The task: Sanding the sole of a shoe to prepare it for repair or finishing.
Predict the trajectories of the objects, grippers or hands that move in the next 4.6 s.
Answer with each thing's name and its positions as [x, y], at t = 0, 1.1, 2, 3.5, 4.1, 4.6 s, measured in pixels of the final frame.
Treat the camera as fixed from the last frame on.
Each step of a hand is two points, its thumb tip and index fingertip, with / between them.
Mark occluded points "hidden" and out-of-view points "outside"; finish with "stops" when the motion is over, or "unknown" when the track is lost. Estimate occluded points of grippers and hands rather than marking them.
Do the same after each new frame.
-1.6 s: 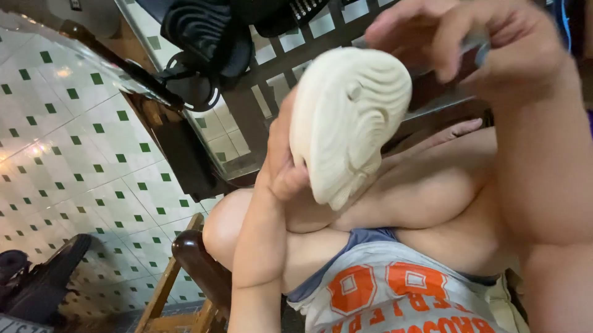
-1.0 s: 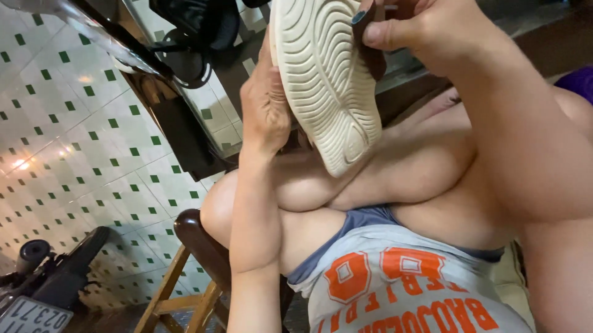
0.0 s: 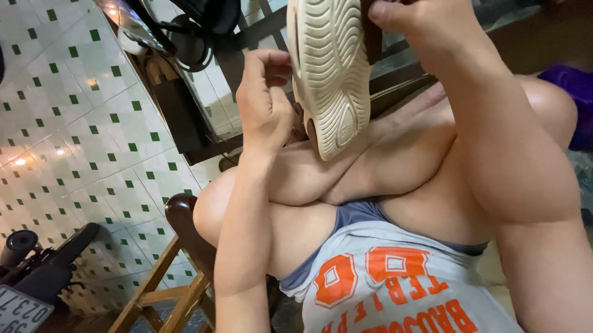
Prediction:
cream clog shoe with wavy tread: [332, 57] [343, 29] [342, 30] [324, 59] [322, 67] [324, 69]
folded brown sandpaper: [372, 32] [382, 6] [382, 5] [377, 16] [343, 46] [301, 87]
left hand: [273, 95]/[285, 59] [180, 74]/[120, 35] [314, 78]/[293, 25] [281, 34]/[297, 56] [283, 35]/[294, 57] [282, 39]/[293, 65]
right hand: [381, 12]/[387, 5] [387, 6]/outside [384, 2]/outside [382, 22]/[379, 18] [353, 47]/[346, 36] [313, 76]/[308, 75]

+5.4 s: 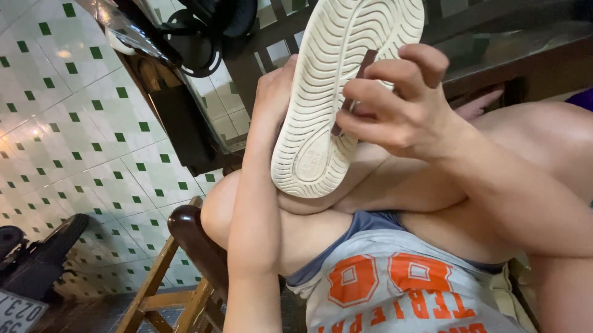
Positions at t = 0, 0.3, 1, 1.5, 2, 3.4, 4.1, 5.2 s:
cream clog shoe with wavy tread: [338, 85] [335, 92] [332, 93] [335, 92] [335, 108] [343, 110] stops
folded brown sandpaper: [359, 81] [372, 50] [363, 46] [357, 71] [383, 73] [394, 27] [386, 31] [385, 47]
left hand: [295, 55]/[308, 81] [298, 59]/[306, 81] [299, 59]/[310, 88] [300, 98]/[287, 68] [299, 153]/[301, 101] [312, 155]/[305, 101] stops
right hand: [347, 101]/[340, 105] [349, 55]/[354, 57] [367, 28]/[364, 29] [358, 52]/[371, 61] [397, 50]/[389, 62] [379, 33]/[381, 35] [359, 53]/[363, 58] [353, 66]/[361, 65]

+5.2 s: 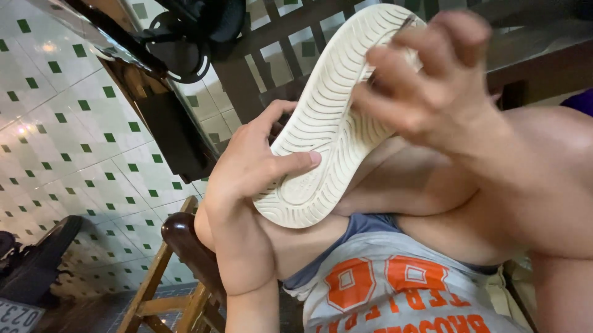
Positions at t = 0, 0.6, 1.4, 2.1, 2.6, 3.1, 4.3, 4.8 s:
folded brown sandpaper: [387, 51] [402, 51] [398, 35] [400, 19] [391, 25] [400, 21] [403, 18] [372, 50]
right hand: [352, 71]/[360, 72] [387, 57]/[389, 50] [417, 31]/[405, 23] [381, 39]/[382, 31] [409, 10]/[400, 13] [426, 10]/[408, 10] [421, 12]/[410, 14] [370, 51]/[369, 56]

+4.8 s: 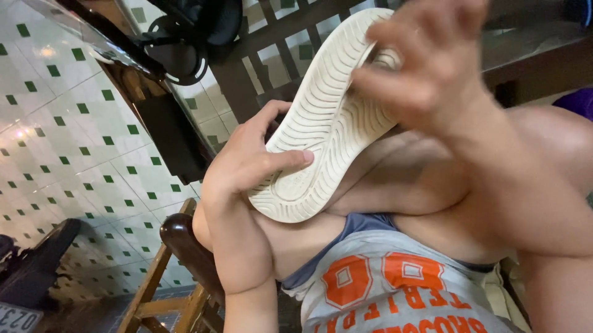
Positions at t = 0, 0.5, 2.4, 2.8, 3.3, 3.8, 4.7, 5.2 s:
cream clog shoe with wavy tread: [334, 116] [336, 116] [340, 117] [334, 114] [326, 117] [312, 119] [326, 123] [326, 125]
folded brown sandpaper: [368, 54] [371, 47] [395, 27] [398, 29] [385, 36] [381, 52] [403, 37] [359, 74]
left hand: [303, 164]/[299, 113] [304, 164]/[298, 112] [308, 159]/[300, 116] [301, 160]/[295, 116] [295, 160]/[290, 118] [284, 162]/[280, 117] [290, 170]/[287, 117] [297, 169]/[293, 119]
right hand: [366, 55]/[364, 60] [345, 61]/[354, 63] [365, 45]/[366, 45] [391, 39]/[385, 36] [361, 61]/[362, 62] [365, 48]/[368, 63] [414, 27]/[407, 42] [343, 71]/[361, 75]

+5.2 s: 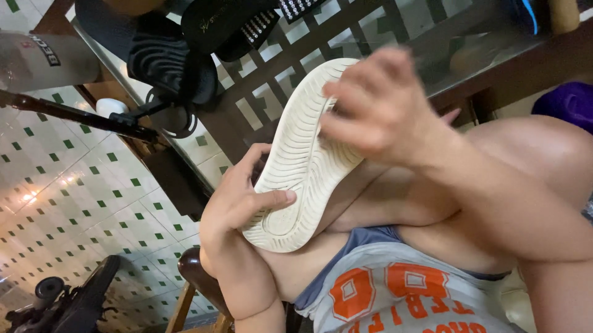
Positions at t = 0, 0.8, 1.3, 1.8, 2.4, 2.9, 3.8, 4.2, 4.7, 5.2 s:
cream clog shoe with wavy tread: [310, 155] [311, 154] [312, 153] [314, 151] [310, 149] [310, 147] [308, 147] [345, 162] [303, 140] [304, 143]
folded brown sandpaper: [327, 111] [336, 103] [344, 84] [352, 62] [333, 93] [332, 94] [351, 85] [346, 96] [342, 118] [337, 98]
left hand: [288, 201]/[280, 153] [288, 201]/[280, 153] [287, 201]/[280, 154] [288, 201]/[280, 152] [286, 201]/[280, 151] [287, 200]/[281, 149] [295, 162]/[283, 103] [329, 147]/[318, 105] [285, 149]/[255, 84] [287, 153]/[256, 84]
right hand: [313, 110]/[328, 112] [325, 109]/[327, 111] [328, 77]/[338, 84] [339, 63]/[344, 64] [312, 124]/[314, 128] [306, 114]/[318, 123] [361, 68]/[354, 72] [356, 78]/[351, 82] [332, 138]/[320, 142] [326, 105]/[319, 121]

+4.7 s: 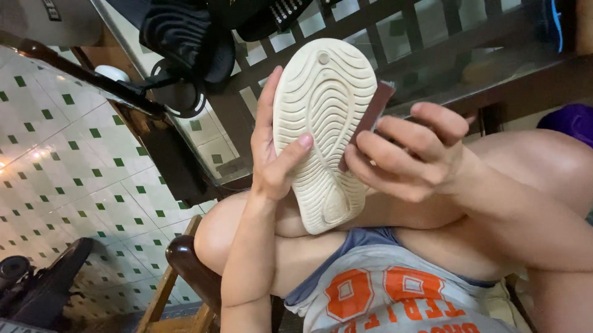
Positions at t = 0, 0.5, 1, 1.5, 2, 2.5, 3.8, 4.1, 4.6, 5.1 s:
folded brown sandpaper: [369, 118] [368, 97] [356, 104] [370, 64] [360, 68] [348, 78] [370, 67] [368, 74] [374, 64] [350, 103]
left hand: [305, 144]/[280, 73] [307, 148]/[282, 73] [319, 151]/[292, 75] [320, 149]/[295, 69] [315, 146]/[297, 74] stops
right hand: [355, 137]/[343, 141] [354, 103]/[345, 119] [336, 141]/[335, 128] [365, 66]/[364, 59] [334, 83]/[334, 100] [324, 79]/[334, 81] [353, 59]/[360, 70] [347, 72]/[366, 75] [346, 78]/[343, 96] [327, 137]/[320, 136]

